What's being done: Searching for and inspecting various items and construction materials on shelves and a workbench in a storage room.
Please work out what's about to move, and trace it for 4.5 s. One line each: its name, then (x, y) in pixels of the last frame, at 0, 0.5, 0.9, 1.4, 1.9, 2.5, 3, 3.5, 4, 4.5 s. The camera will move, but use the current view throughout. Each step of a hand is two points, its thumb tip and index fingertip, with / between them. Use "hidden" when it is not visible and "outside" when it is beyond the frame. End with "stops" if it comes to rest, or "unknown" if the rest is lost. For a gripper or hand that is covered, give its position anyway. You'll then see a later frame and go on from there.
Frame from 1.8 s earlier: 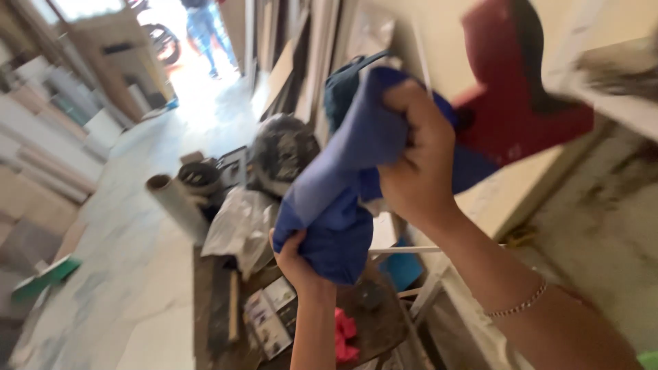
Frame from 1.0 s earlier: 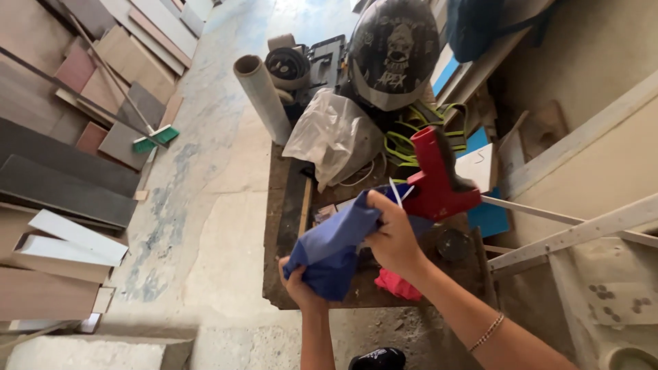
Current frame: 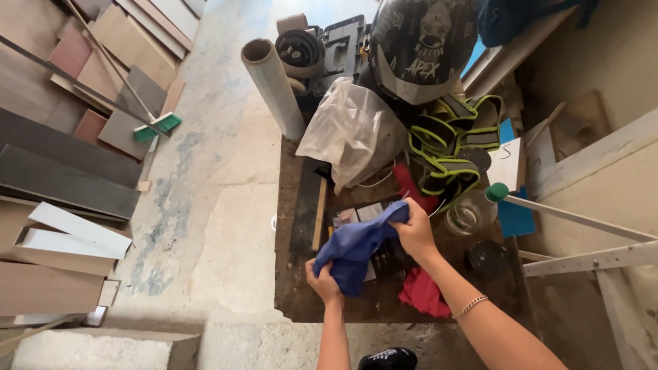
blue cloth bag with red tool: (358, 242) (409, 235) stops
white round lamp socket: hidden hidden hidden hidden hidden hidden hidden outside (532, 270) (515, 259)
left hand: (329, 261)/(324, 260) (355, 259)/(314, 245) (516, 205)/(465, 171) unknown
right hand: (387, 218)/(393, 211) (408, 231)/(437, 195) (534, 214)/(564, 170) unknown

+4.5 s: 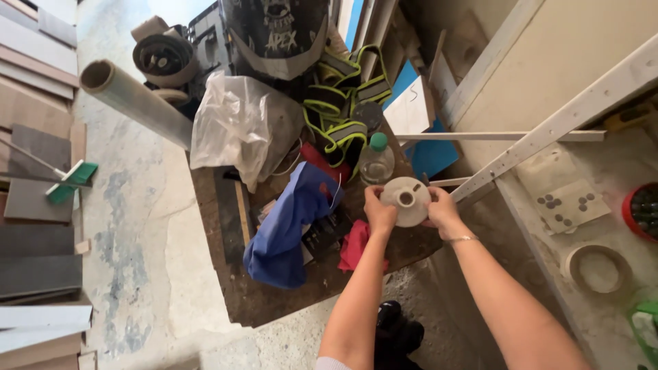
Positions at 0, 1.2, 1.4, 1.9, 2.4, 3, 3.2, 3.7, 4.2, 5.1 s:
white round lamp socket: (405, 201) (457, 226) stops
flat perforated metal tool: hidden hidden hidden hidden hidden hidden hidden hidden (513, 228) (441, 286)
small metal hardware piece: hidden hidden hidden hidden hidden hidden hidden hidden (562, 184) (453, 267)

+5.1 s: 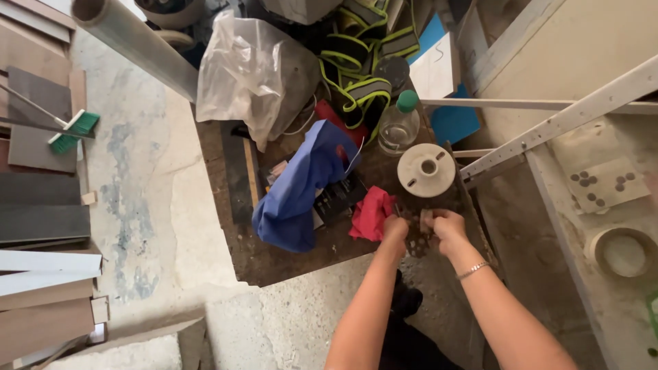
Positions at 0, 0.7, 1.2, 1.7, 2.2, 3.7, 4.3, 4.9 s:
black and yellow Titanium LED box: hidden hidden hidden hidden hidden hidden (338, 184) (360, 208)
left hand: (406, 219)/(411, 213) (409, 212)/(407, 206) (448, 141)/(430, 132) unknown
right hand: (427, 216)/(424, 212) (427, 217)/(427, 208) (464, 177)/(464, 169) unknown

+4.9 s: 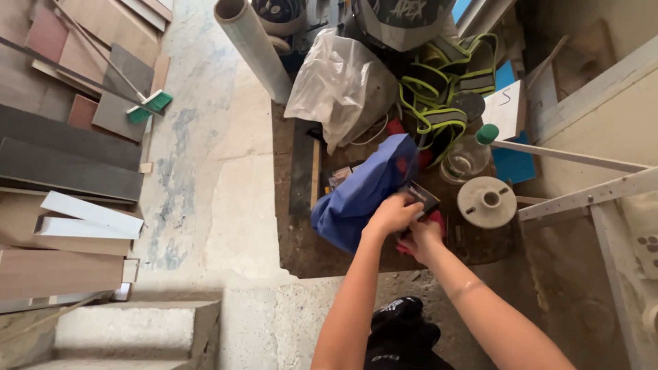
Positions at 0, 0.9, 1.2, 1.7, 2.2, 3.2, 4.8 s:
black and yellow Titanium LED box: (419, 200) (439, 245) stops
left hand: (421, 205)/(414, 204) (561, 168)/(533, 150) unknown
right hand: (410, 216)/(409, 218) (546, 179)/(545, 141) unknown

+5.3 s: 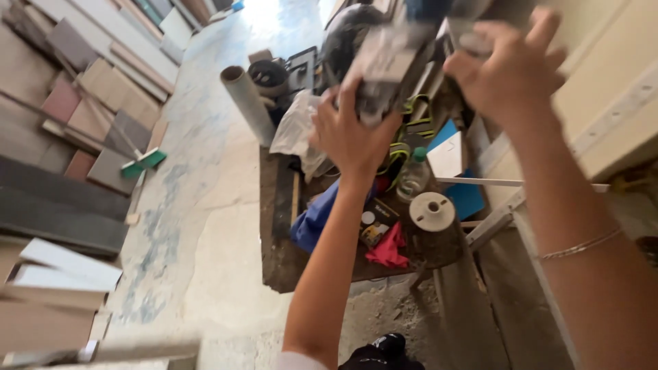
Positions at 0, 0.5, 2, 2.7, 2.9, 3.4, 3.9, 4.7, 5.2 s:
dark plastic hardware packet: (386, 67) (348, 168) (357, 225) (386, 259) stops
black Titanium LED box: (465, 43) (383, 131) (366, 202) (403, 223) stops
left hand: (400, 107)/(358, 76) (362, 198)/(335, 172) (373, 229)/(344, 208) outside outside outside outside outside (650, 213)/outside
right hand: (450, 58)/(489, 26) (373, 147)/(387, 128) (370, 203)/(380, 194) outside unknown

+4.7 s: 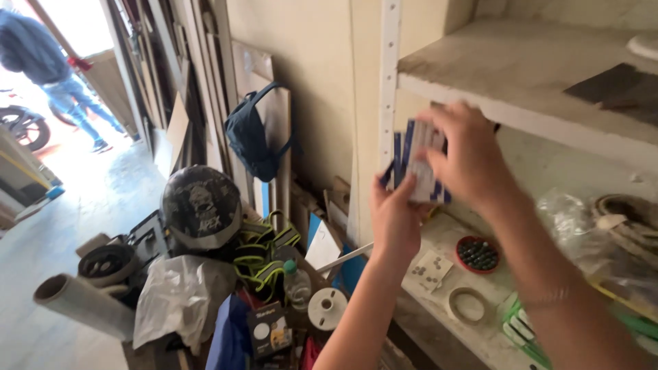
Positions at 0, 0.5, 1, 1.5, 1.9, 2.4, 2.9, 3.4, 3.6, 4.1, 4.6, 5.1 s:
stack of blue and white cards: (419, 162) (406, 290) (328, 359) outside outside outside outside stops
dark sandpaper sheet: (622, 90) (622, 90) (622, 90) (622, 90) (622, 90) (622, 90) (622, 90) (622, 90) (622, 90) outside (580, 32) (373, 229)
short reddish pencil: (614, 105) (614, 105) (614, 105) (614, 105) (614, 105) (614, 105) (614, 105) (614, 105) (614, 105) (503, 67) (423, 39) (313, 232)
left hand: (409, 179)/(397, 165) (389, 266)/(422, 269) (335, 327)/(350, 328) outside outside outside (302, 328)/(322, 322) (438, 192)/(439, 163) (525, 118)/(526, 89) (591, 45)/(579, 42) (418, 71)/(416, 69) (318, 234)/(315, 230)
right hand: (419, 157)/(418, 120) (404, 279)/(395, 246) outside/(316, 322) outside outside outside (308, 326)/(307, 326) (464, 202)/(450, 175) (638, 131)/(633, 94) outside outside (415, 194)/(417, 195)

